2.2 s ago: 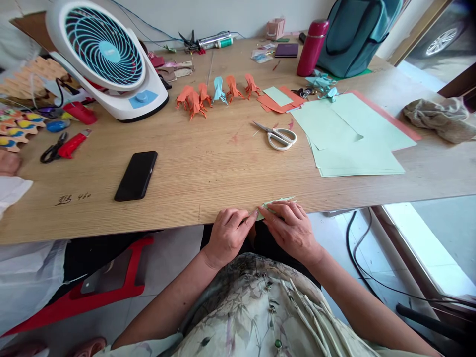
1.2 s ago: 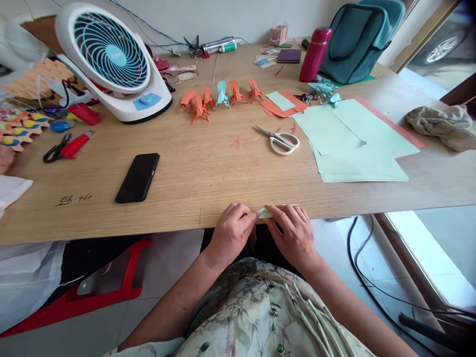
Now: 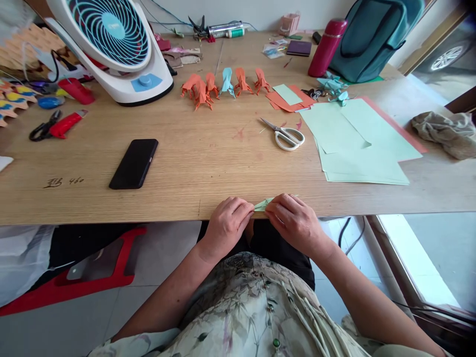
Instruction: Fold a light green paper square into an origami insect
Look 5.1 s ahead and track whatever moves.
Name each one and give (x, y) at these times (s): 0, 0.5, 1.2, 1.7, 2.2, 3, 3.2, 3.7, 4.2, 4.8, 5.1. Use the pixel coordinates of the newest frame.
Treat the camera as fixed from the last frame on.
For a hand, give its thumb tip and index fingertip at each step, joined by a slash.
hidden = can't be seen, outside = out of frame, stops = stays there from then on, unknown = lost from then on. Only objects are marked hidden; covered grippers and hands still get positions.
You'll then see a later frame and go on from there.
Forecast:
left hand: (253, 211)/(256, 212) (245, 210)/(248, 215) (248, 210)/(251, 212) (243, 210)/(247, 211) (241, 209)/(245, 211) (244, 209)/(247, 205) (240, 209)/(253, 202) (233, 219)/(247, 208) (236, 221)/(248, 210) (255, 236)/(260, 214) (256, 235)/(261, 212)
right hand: (269, 211)/(268, 217) (270, 211)/(268, 215) (269, 212)/(266, 213) (267, 209)/(267, 212) (265, 209)/(268, 213) (265, 205)/(267, 211) (265, 205)/(267, 212) (265, 205)/(266, 211) (265, 204)/(267, 210) (279, 207)/(272, 207) (283, 208)/(274, 208)

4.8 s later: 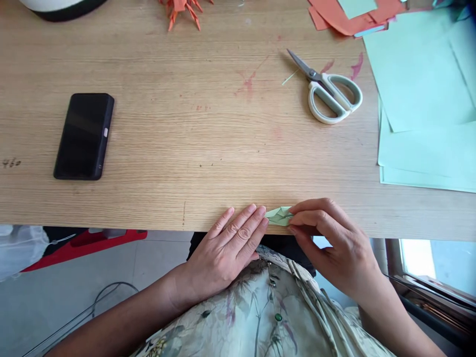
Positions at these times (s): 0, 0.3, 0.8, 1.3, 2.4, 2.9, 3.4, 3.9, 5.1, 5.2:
light green folded origami paper: (282, 215) (282, 215) (283, 214) (284, 213) (285, 212) (287, 213) (289, 211) (290, 210) (278, 209) (277, 210)
left hand: (258, 252)/(268, 225) (260, 251)/(270, 224) (262, 249)/(272, 223) (267, 252)/(277, 223) (267, 255)/(272, 221) (269, 253)/(270, 219) (269, 250)/(270, 216) (273, 248)/(268, 212) (264, 225)/(267, 209) (263, 225)/(269, 210)
right hand: (299, 226)/(289, 227) (304, 226)/(291, 227) (299, 236)/(286, 228) (302, 237)/(288, 229) (297, 240)/(282, 228) (298, 244)/(280, 228) (281, 237)/(275, 213) (270, 239)/(270, 215) (271, 227)/(266, 217) (271, 227)/(265, 219)

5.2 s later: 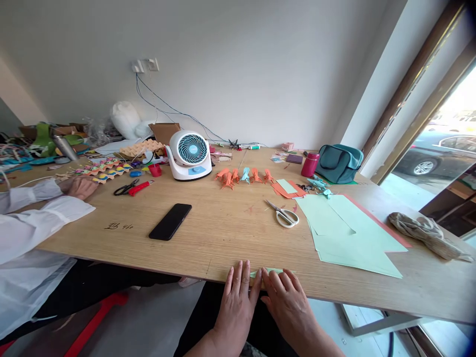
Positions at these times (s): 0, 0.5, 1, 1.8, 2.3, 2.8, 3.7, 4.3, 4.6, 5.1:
light green folded origami paper: (267, 272) (271, 271) (271, 271) (272, 271) (272, 276) (270, 280) (265, 213) (256, 208) stops
left hand: (260, 294)/(262, 269) (259, 292)/(261, 269) (254, 292)/(262, 269) (257, 302)/(262, 271) (260, 306)/(263, 270) (258, 280)/(262, 272) (275, 224)/(268, 228) (265, 214)/(260, 221) (264, 212)/(261, 219) (264, 218)/(259, 222)
right hand: (265, 290)/(259, 273) (265, 294)/(259, 273) (263, 292)/(260, 272) (265, 297)/(261, 271) (286, 284)/(283, 268) (282, 280)/(282, 283) (261, 214)/(268, 220) (257, 219)/(263, 231) stops

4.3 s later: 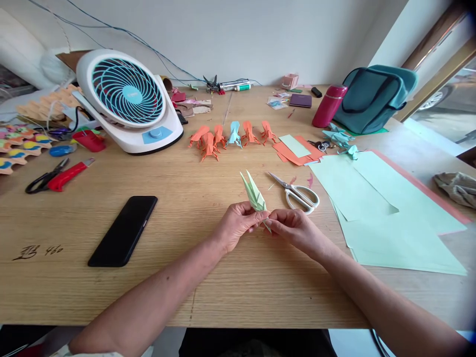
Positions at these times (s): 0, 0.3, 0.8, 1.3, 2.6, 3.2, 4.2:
light green folded origami paper: (257, 199) (260, 198) (258, 199) (252, 197) (241, 186) (251, 194) (255, 198)
white-handled scissors: (295, 193) (295, 193) (295, 193) (295, 193) (287, 191) (283, 203) (283, 205)
left hand: (275, 213)/(264, 218) (273, 212)/(267, 215) (272, 216)/(263, 218) (268, 210)/(260, 217) (255, 197)/(248, 199) (260, 207)/(254, 215) (264, 212)/(257, 218)
right hand: (262, 221)/(271, 234) (262, 220)/(271, 232) (262, 221)/(272, 232) (261, 222)/(269, 233) (293, 203)/(293, 202) (264, 225)/(267, 214) (261, 228)/(271, 220)

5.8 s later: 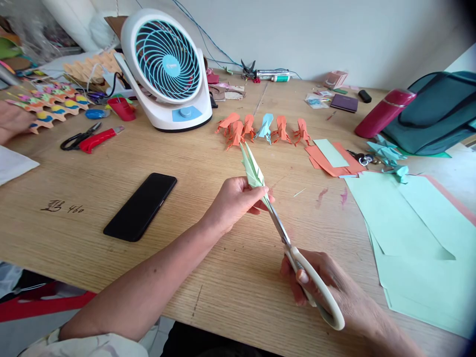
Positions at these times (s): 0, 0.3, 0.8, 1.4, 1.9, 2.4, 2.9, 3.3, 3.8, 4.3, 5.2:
light green folded origami paper: (256, 176) (256, 175) (256, 175) (255, 175) (255, 175) (258, 178) (264, 175) (266, 177) (268, 179) (271, 183) (271, 187)
white-handled scissors: (299, 263) (298, 261) (297, 261) (295, 259) (295, 257) (296, 258) (298, 253) stops
left hand: (270, 188)/(269, 194) (270, 189)/(269, 196) (270, 189)/(269, 195) (269, 188)/(268, 195) (270, 188)/(268, 195) (274, 191)/(271, 198) (271, 177)/(271, 190) (273, 182)/(271, 192) (274, 184)/(273, 195) (276, 187)/(276, 199) (276, 189)/(277, 202)
right hand: (289, 268)/(291, 288) (288, 267)/(293, 288) (288, 264)/(298, 292) (286, 261)/(297, 290) (284, 261)/(299, 289) (284, 260)/(300, 289) (288, 256)/(299, 284) (289, 256)/(300, 282) (288, 256)/(302, 284) (289, 256)/(298, 283) (286, 254)/(297, 279)

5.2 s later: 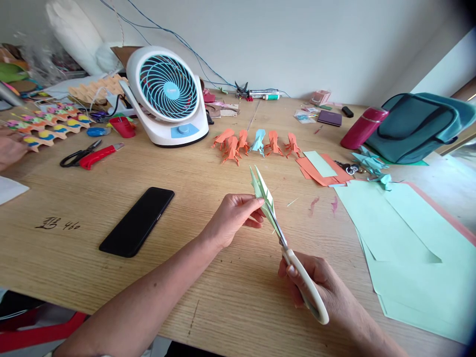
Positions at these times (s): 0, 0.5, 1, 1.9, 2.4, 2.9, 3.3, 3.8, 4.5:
light green folded origami paper: (264, 198) (264, 198) (257, 193) (281, 227) (293, 241) (292, 241) (293, 241) (291, 243) (292, 245)
white-handled scissors: (292, 259) (291, 257) (304, 245) (323, 228) (339, 233) stops
left hand: (268, 200)/(270, 213) (268, 200)/(269, 212) (262, 196)/(258, 204) (287, 229)/(281, 224) (300, 243)/(290, 238) (296, 243)/(287, 242) (298, 242)/(289, 244) (293, 235)/(284, 239) (292, 237)/(287, 241)

